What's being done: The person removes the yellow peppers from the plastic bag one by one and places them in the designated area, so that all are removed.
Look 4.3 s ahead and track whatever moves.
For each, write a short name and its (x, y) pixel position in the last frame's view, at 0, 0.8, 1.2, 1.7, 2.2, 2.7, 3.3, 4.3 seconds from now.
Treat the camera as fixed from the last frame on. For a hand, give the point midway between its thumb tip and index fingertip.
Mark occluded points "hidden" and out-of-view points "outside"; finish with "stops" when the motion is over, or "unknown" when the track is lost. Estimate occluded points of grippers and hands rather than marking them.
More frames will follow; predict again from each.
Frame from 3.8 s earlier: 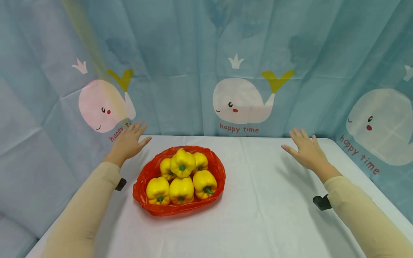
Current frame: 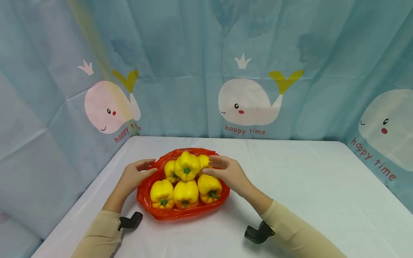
yellow bell pepper: (187, 166) (187, 166) (187, 166) (188, 165) (189, 164) (204, 158) (231, 152) (255, 156)
right hand: (202, 164) (195, 161) (193, 161) (189, 160) (190, 160) (206, 155) (233, 150) (256, 155)

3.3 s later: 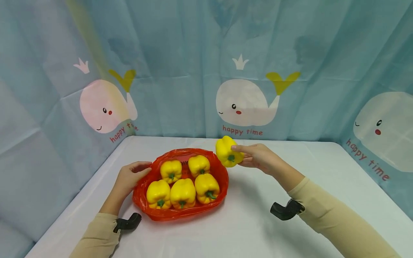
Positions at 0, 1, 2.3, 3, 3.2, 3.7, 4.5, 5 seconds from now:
yellow bell pepper: (229, 152) (252, 156) (250, 159) (242, 159) stops
right hand: (230, 150) (253, 155) (250, 159) (248, 160) (249, 158) (235, 151) (205, 175) (201, 180)

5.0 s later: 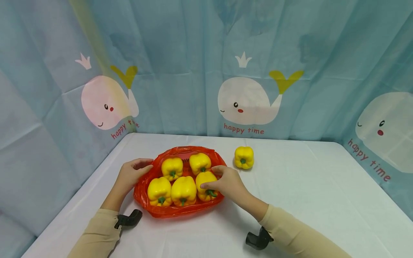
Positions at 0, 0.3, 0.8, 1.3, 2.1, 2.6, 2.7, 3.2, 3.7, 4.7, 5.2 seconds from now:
yellow bell pepper: (207, 186) (207, 186) (207, 186) (208, 182) (215, 172) (229, 168) (233, 166) (249, 163) (263, 160) (278, 154) (277, 156)
right hand: (202, 178) (201, 181) (199, 182) (201, 178) (211, 166) (226, 162) (230, 161) (246, 157) (261, 153) (276, 148) (276, 150)

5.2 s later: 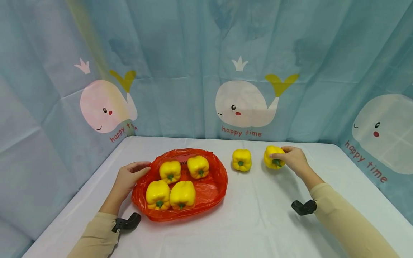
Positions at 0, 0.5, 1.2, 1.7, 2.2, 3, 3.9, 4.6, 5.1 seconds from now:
right hand: (274, 152) (272, 154) (271, 154) (270, 151) (243, 152) (194, 181) (182, 194) (180, 195) (184, 189)

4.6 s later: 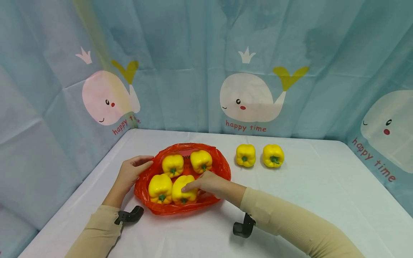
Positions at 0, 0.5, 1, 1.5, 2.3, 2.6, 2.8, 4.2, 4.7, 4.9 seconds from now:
yellow bell pepper: (185, 189) (188, 186) (202, 172) (231, 159) (262, 153) (275, 151) (280, 150) (303, 152) stops
right hand: (183, 190) (186, 185) (201, 170) (229, 158) (261, 151) (276, 148) (282, 147) (306, 150) (309, 152) (309, 152)

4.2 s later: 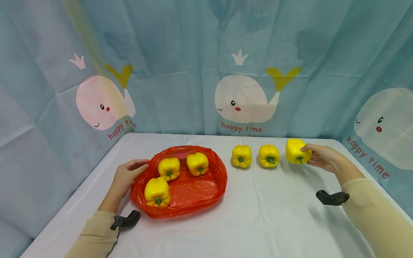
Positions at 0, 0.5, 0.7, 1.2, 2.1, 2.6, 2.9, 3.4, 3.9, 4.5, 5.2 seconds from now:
right hand: (301, 149) (304, 151) (304, 151) (304, 154) (297, 139) (262, 148) (244, 154) (219, 158) (190, 168) (168, 180) (160, 191)

